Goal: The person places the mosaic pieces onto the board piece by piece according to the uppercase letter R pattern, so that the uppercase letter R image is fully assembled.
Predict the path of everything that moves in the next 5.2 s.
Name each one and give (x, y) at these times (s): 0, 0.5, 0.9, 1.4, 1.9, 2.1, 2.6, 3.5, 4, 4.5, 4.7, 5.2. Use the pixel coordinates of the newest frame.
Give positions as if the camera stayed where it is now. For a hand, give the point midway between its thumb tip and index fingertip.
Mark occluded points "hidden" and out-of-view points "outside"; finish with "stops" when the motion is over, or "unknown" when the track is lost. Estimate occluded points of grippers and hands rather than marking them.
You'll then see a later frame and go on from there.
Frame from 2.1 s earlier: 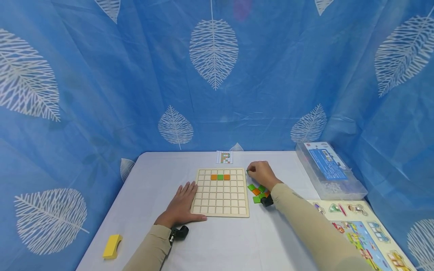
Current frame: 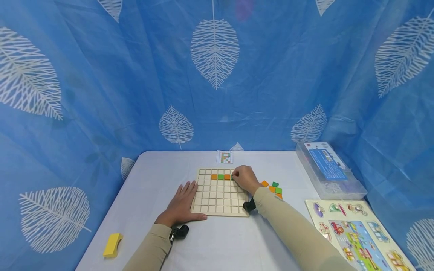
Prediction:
light green square tile: (252, 187) (252, 187) (252, 187) (252, 187) (252, 187) (252, 187) (252, 187) (251, 183) (250, 180) (247, 178) (244, 179) (236, 180)
right hand: (233, 178) (236, 175) (245, 174) (249, 177) (249, 182) (249, 183) (249, 184) (251, 185) (249, 181) (245, 178) (242, 179) (235, 182)

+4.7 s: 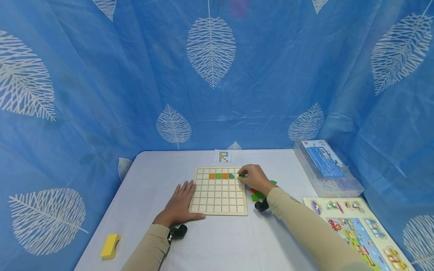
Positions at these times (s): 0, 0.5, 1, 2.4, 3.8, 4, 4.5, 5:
light green square tile: (241, 178) (234, 179) stops
right hand: (240, 178) (233, 181) (231, 183) (242, 172) (267, 177) (268, 178) (269, 180) (271, 183)

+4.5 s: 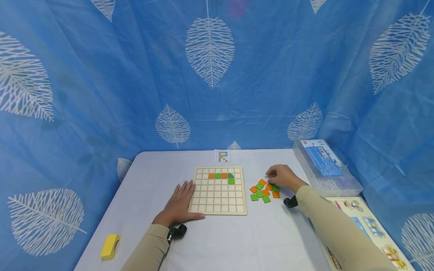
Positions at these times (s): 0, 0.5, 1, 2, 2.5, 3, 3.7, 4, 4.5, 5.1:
dark green quarter-circle tile: (272, 184) (272, 184) (271, 182) (268, 181) (266, 180) (263, 179) (248, 183) (244, 183) (236, 186) (231, 187)
right hand: (268, 180) (270, 183) (271, 184) (268, 183) (266, 183) (264, 176) (249, 178) (245, 179) (237, 182) (232, 185)

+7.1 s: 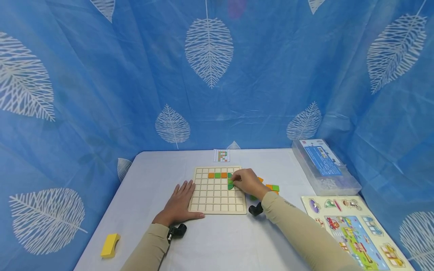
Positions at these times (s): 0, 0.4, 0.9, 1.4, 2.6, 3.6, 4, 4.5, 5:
orange square tile: (260, 180) (260, 180) (260, 180) (260, 180) (258, 180) (260, 180) (259, 179) (254, 180) (246, 181)
right hand: (233, 183) (242, 179) (252, 176) (258, 177) (260, 181) (260, 183) (260, 183) (255, 182) (246, 183)

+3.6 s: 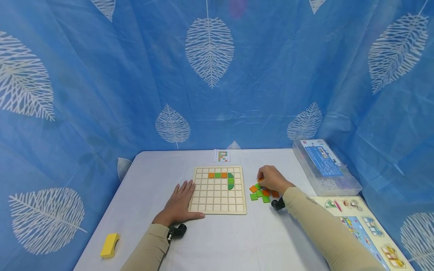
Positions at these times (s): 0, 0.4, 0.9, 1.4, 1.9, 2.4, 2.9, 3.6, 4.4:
orange square tile: (260, 180) (259, 179) (254, 180) (246, 181) (235, 183) (227, 186) stops
right hand: (260, 183) (260, 183) (255, 182) (247, 183) (236, 186) (227, 188) (225, 190) (224, 189) (236, 182)

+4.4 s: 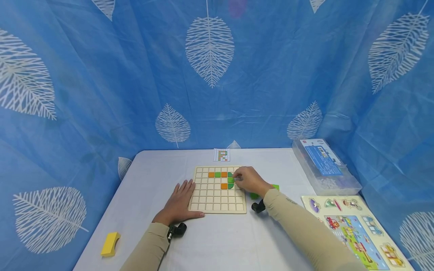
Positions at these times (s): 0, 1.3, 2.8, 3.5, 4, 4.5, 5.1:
light green square tile: (258, 186) (258, 186) (258, 184) (257, 183) (251, 182) (243, 181) (232, 182)
right hand: (236, 181) (256, 182) (258, 187) (257, 186) (251, 184) (244, 182) (233, 183)

